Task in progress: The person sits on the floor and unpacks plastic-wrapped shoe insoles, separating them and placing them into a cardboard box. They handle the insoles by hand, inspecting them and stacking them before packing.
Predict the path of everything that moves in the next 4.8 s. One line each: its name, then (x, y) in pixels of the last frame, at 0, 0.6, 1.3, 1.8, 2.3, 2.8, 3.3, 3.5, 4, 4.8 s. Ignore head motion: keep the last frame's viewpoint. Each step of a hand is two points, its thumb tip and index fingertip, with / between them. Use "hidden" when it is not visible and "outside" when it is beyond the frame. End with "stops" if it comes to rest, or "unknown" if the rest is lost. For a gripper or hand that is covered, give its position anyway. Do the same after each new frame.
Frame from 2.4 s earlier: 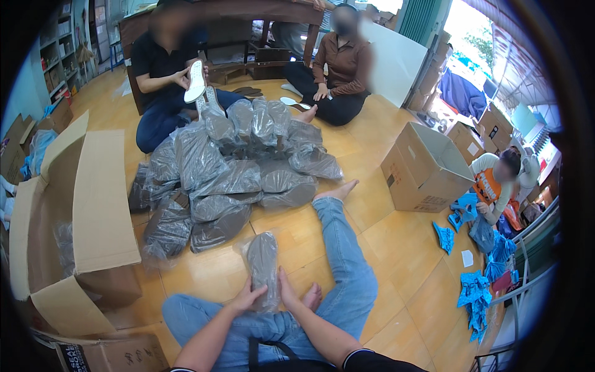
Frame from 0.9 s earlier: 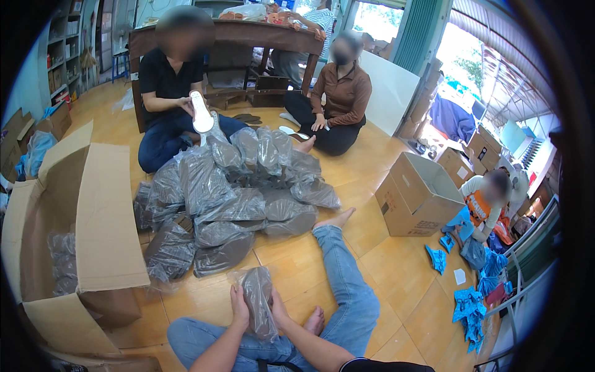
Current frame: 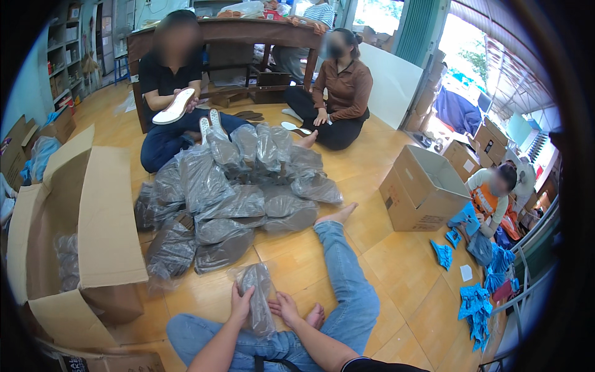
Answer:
plastic-wrapped bundle of brown insoles: (257, 299) (260, 298) (260, 298) (263, 300) (253, 288) (248, 284) (229, 302) (237, 319) (228, 345) (126, 288)
left hand: (253, 287)/(237, 280) (256, 287)/(243, 280) (256, 287)/(242, 280) (257, 294)/(245, 296) (240, 287)/(255, 282) (231, 285)/(256, 280) (205, 316)/(228, 297) (212, 337)/(240, 315) (191, 354)/(219, 335) (78, 311)/(97, 269)
right hand: (279, 294)/(276, 292) (280, 294)/(278, 291) (277, 287)/(278, 285) (263, 290)/(259, 289) (242, 303)/(255, 281) (248, 327)/(271, 300) (257, 342)/(269, 312) (269, 358)/(264, 348) outside (376, 300)/(376, 301)

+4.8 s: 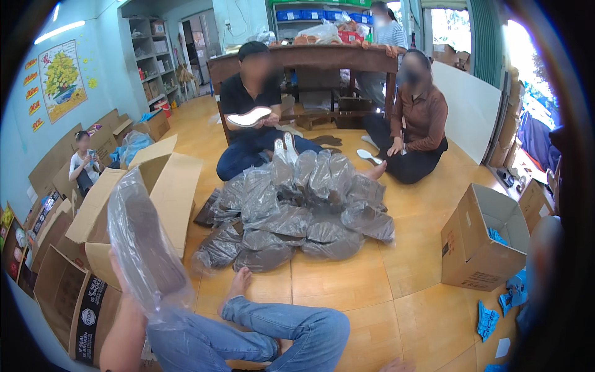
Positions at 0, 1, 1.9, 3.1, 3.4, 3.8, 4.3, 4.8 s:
plastic-wrapped bundle of brown insoles: (149, 246) (205, 267) (224, 224) (186, 229) (226, 267) (226, 276) (209, 174) (190, 145)
left hand: (114, 245)/(136, 230) (179, 241)/(199, 241) (214, 194)/(230, 195) (176, 221)/(192, 218) (218, 260)/(220, 241) (210, 276)/(211, 242) (153, 184)/(197, 166) (153, 129)/(170, 121)
right hand: (388, 351)/(388, 352) (381, 359)/(388, 362) (399, 371)/outside (373, 299)/(390, 297) (290, 284)/(312, 267) (249, 271)/(244, 256) (231, 199)/(248, 190) (218, 148)/(232, 128)

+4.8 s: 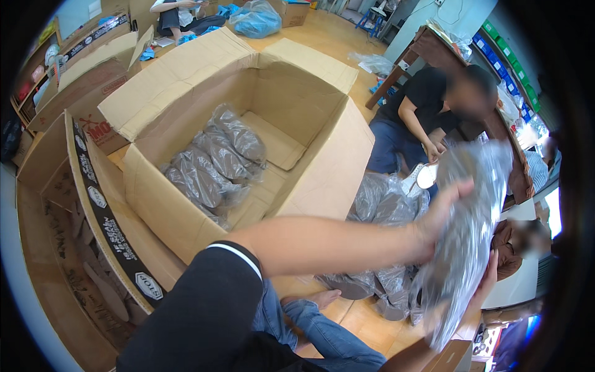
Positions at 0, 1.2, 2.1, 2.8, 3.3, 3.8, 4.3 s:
plastic-wrapped bundle of brown insoles: (463, 237) (249, 131) (253, 141) hidden hidden hidden hidden
left hand: (471, 173)/(488, 195) (260, 122)/(266, 111) (270, 138)/(258, 135) (264, 161)/(261, 152) (310, 116)/(310, 119) (393, 197)/(405, 189) (285, 280)/(288, 265)
right hand: (472, 279)/(487, 262) (400, 336)/(411, 328) (392, 340)/(401, 335) (386, 360)/(395, 360) (387, 360)/(393, 359) (371, 364)/(374, 363) (368, 337)/(371, 333)

